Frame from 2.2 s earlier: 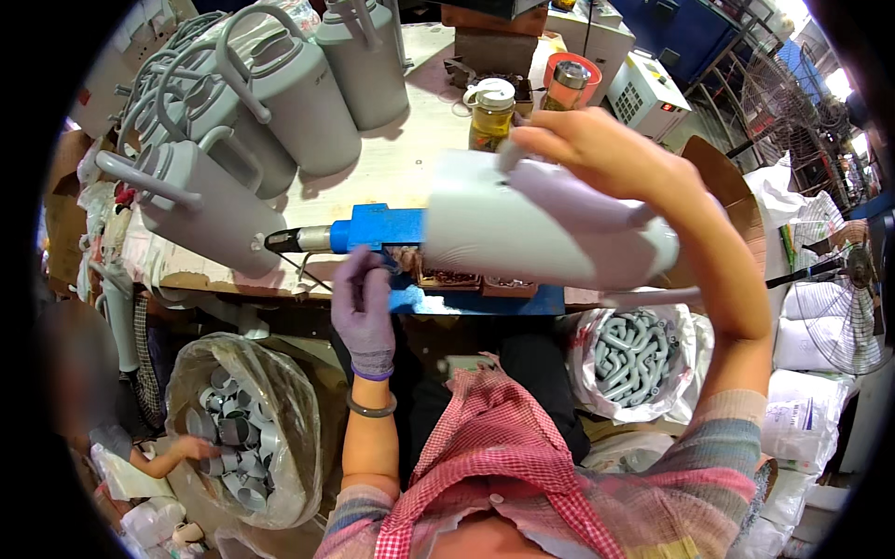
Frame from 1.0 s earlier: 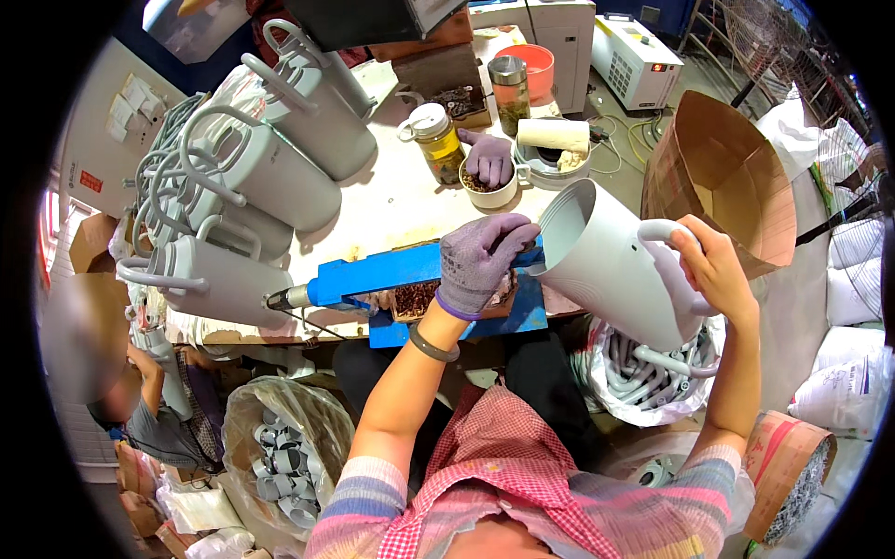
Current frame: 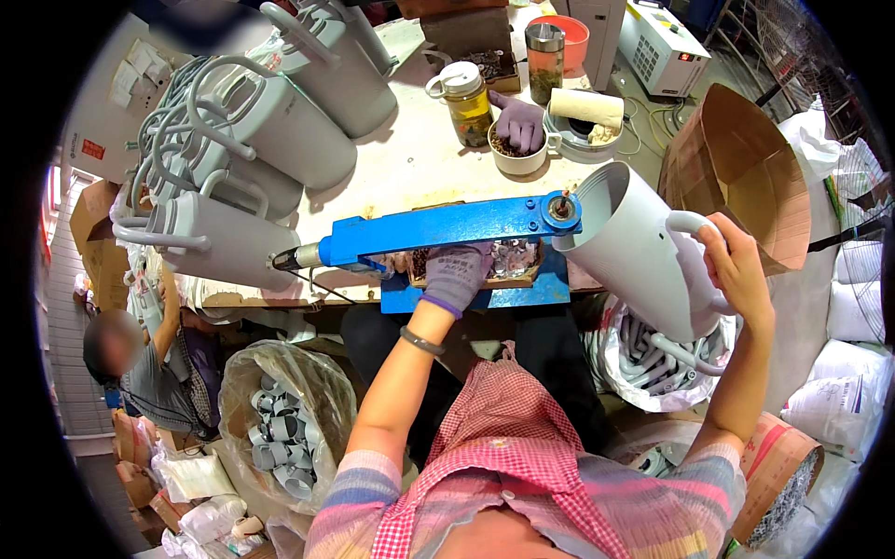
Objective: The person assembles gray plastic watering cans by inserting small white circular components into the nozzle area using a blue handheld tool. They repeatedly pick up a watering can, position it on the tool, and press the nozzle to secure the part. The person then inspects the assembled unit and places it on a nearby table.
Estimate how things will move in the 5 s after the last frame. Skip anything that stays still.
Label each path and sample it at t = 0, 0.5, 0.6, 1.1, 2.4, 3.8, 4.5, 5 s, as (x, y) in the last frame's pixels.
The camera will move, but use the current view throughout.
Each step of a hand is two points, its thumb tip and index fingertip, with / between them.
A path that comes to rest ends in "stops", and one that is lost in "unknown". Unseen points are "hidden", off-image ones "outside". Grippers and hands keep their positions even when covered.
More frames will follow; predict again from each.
gray plastic jug body with carry handle: (643, 254) (644, 260) (646, 257) (650, 249) (592, 223) (630, 232) (545, 388) (541, 376)
left hand: (485, 258)/(480, 245) (498, 264)/(496, 249) (525, 246)/(528, 225) (561, 208)/(560, 188) (524, 204)/(533, 219) (516, 305)/(498, 234) (486, 335)/(498, 320) (439, 350)/(458, 336)
right hand: (702, 226)/(698, 239) (705, 235)/(699, 247) (706, 235)/(701, 245) (705, 227)/(702, 239) (578, 166)/(612, 182) (656, 186)/(669, 207) (680, 480)/(682, 484) (659, 490)/(664, 497)

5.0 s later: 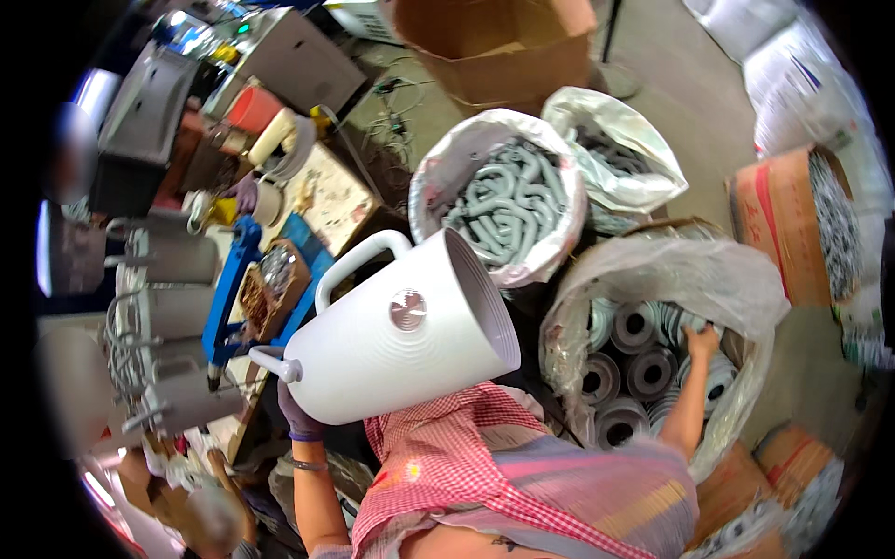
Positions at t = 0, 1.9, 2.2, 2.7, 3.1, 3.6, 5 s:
gray plastic jug body with carry handle: (399, 333) (281, 415) (301, 443) (280, 473) (282, 459) (268, 533) (186, 405)
gray plastic jug body with carry handle: (168, 310) (168, 310) (168, 310) (168, 310) (168, 310) (168, 310) (207, 323)
round gray plastic base cap: hidden (221, 364) (234, 416) (247, 397) (237, 396) (244, 503) hidden
left hand: (286, 370)/(300, 353) (269, 494)/(260, 500) (281, 491)/(272, 491) (264, 531)/(251, 553) (265, 523)/(259, 535) (209, 554)/(202, 553) (188, 434)/(186, 416)
right hand: (683, 330)/(699, 332) (243, 402)/(245, 360) (278, 458)/(234, 419) (212, 364)/(219, 349) (248, 398)/(251, 384) (306, 475)/(319, 468) (143, 346)/(135, 318)

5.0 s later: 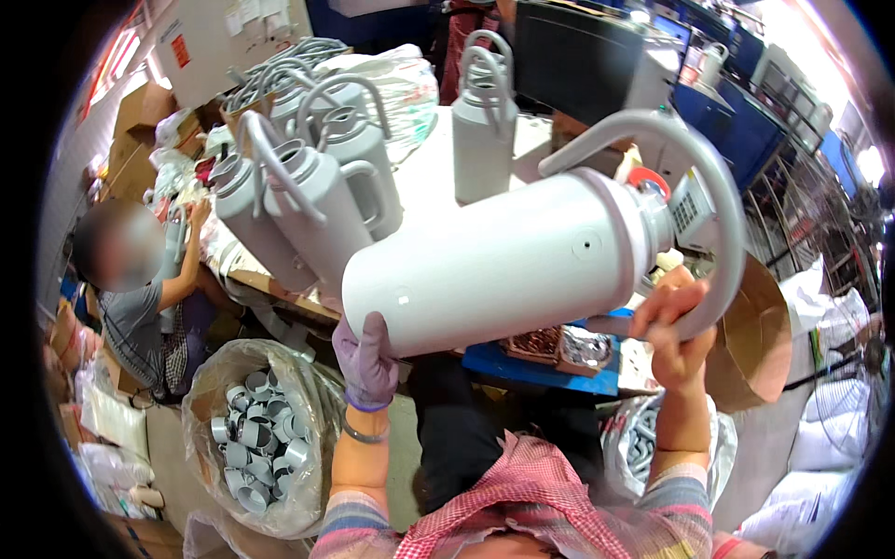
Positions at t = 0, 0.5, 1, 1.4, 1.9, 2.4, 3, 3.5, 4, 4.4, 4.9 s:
gray plastic jug body with carry handle: (496, 263) (629, 432) (703, 416) (698, 398) (689, 399) (687, 401) (688, 402) (681, 402) (667, 409) (671, 403) (665, 368)
left hand: (366, 313)/(376, 284) (533, 381)/(538, 364) (533, 332)/(526, 324) (522, 333)/(518, 326) (585, 339)/(586, 331) (654, 320)/(653, 311) (587, 359)/(586, 346) (576, 348)/(567, 342) (605, 353)/(607, 343) (648, 319)/(662, 311) (630, 327)/(634, 326)
right hand: (665, 340)/(674, 297) (746, 436)/(734, 415) (743, 475)/(737, 459) (732, 462)/(725, 447) (727, 463)/(725, 451) (721, 463)/(721, 455) (721, 470)/(720, 459) (726, 473)/(722, 462) (727, 467)/(727, 457) (729, 467)/(728, 456) (759, 394)/(754, 380)

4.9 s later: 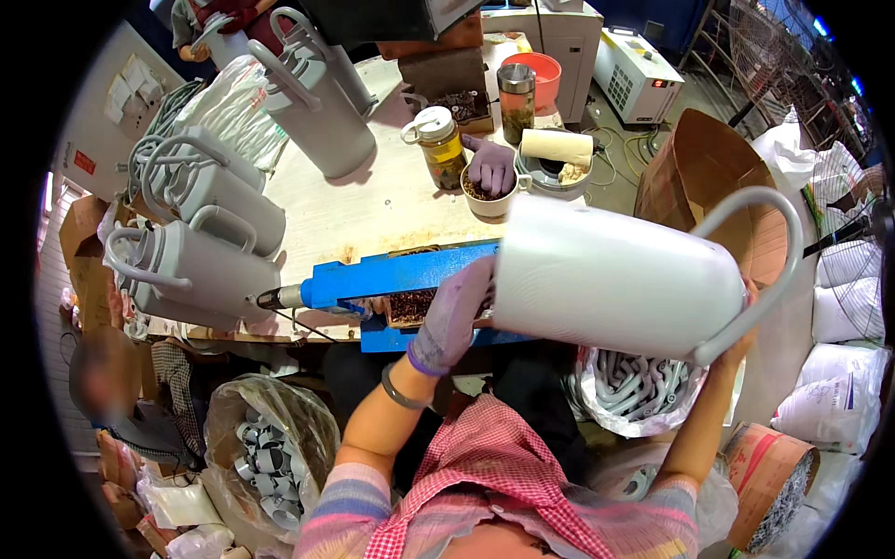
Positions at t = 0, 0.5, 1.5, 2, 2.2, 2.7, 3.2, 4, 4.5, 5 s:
gray plastic jug body with carry handle: (615, 279) (464, 267) (451, 274) (436, 262) (438, 260) (439, 258) (452, 256) (451, 272) stops
curved gray plastic side handle: hidden hidden hidden hidden hidden (649, 376) (684, 353) (490, 118) (426, 177) (431, 189)
left hand: (484, 275)/(500, 267) (358, 300)/(372, 310) (342, 320)/(339, 308) (337, 308)/(335, 290) (338, 305)/(338, 289) (339, 297)/(343, 285) (361, 296)/(361, 289) (384, 302)/(382, 301) (390, 305)/(383, 302) (390, 311)/(383, 308)
right hand: (747, 299)/(737, 277) (606, 254)/(597, 223) (642, 330)/(641, 329) (600, 389)/(599, 387) (590, 365)/(579, 375) (668, 364)/(663, 362) (674, 369)/(674, 371) (533, 140)/(544, 200) (426, 172)/(481, 204) (434, 191)/(491, 216)

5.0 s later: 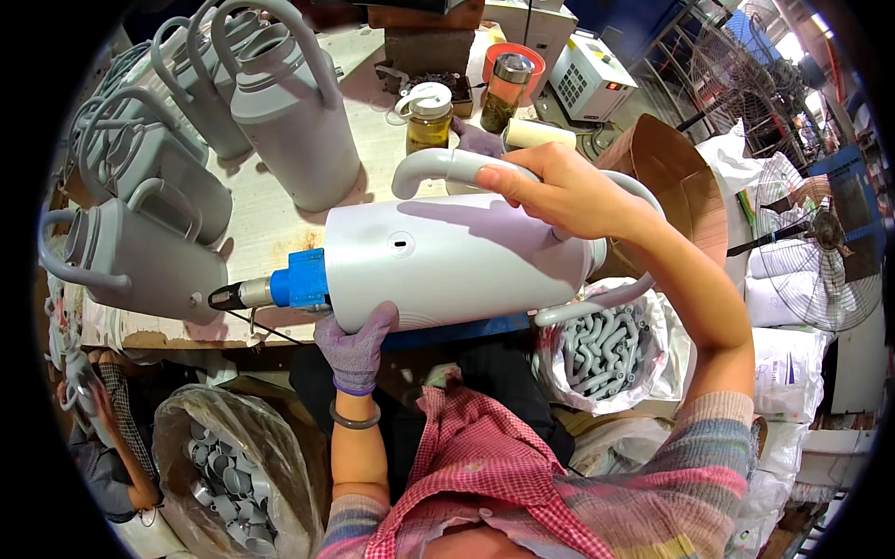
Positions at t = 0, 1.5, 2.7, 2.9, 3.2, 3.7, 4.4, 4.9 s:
gray plastic jug body with carry handle: (454, 261) (458, 263) (598, 310) (597, 312) (605, 314) (605, 308) (599, 315) (598, 329)
curved gray plastic side handle: (468, 168) (459, 194) (665, 271) (667, 283) (666, 296) (670, 298) (665, 303) (662, 314)
left hand: (391, 305)/(375, 303) (398, 308)/(389, 308) (409, 288)/(399, 278) (400, 292)/(392, 288) (418, 307)/(403, 308) (546, 238)/(544, 221) (532, 272)/(518, 239) (464, 289)/(457, 276)
right hand: (484, 170)/(525, 204) (475, 206)/(510, 212) (661, 280)/(666, 283) (663, 293)/(667, 294) (662, 308)/(665, 301) (663, 309)/(665, 301) (659, 316)/(661, 303) (653, 327)/(660, 322)

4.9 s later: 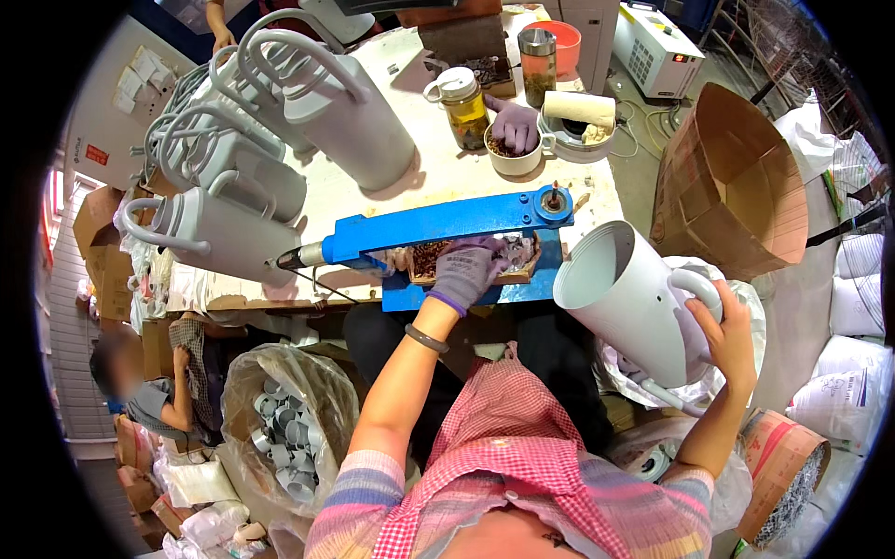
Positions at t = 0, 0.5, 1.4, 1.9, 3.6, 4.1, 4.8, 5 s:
gray plastic jug body with carry handle: (629, 300) (633, 302) (628, 301) (623, 301) (629, 290) (642, 242) (591, 211) (590, 208)
curved gray plastic side handle: (702, 288) (700, 290) (695, 290) (692, 291) (699, 287) (693, 197) (600, 143) (597, 147)
left hand: (504, 257)/(500, 245) (501, 260)/(499, 251) (444, 218)/(447, 202) (464, 249)/(461, 226) (546, 197)/(549, 178) (552, 198)/(551, 176) (528, 197)/(535, 214) (530, 201)/(535, 215)
right hand: (690, 302)/(701, 297) (687, 307)/(700, 301) (685, 306)/(699, 301) (682, 306)/(695, 302) (685, 302)/(700, 298) (691, 199)/(703, 213) (570, 141)/(616, 156) (565, 144)/(611, 166)

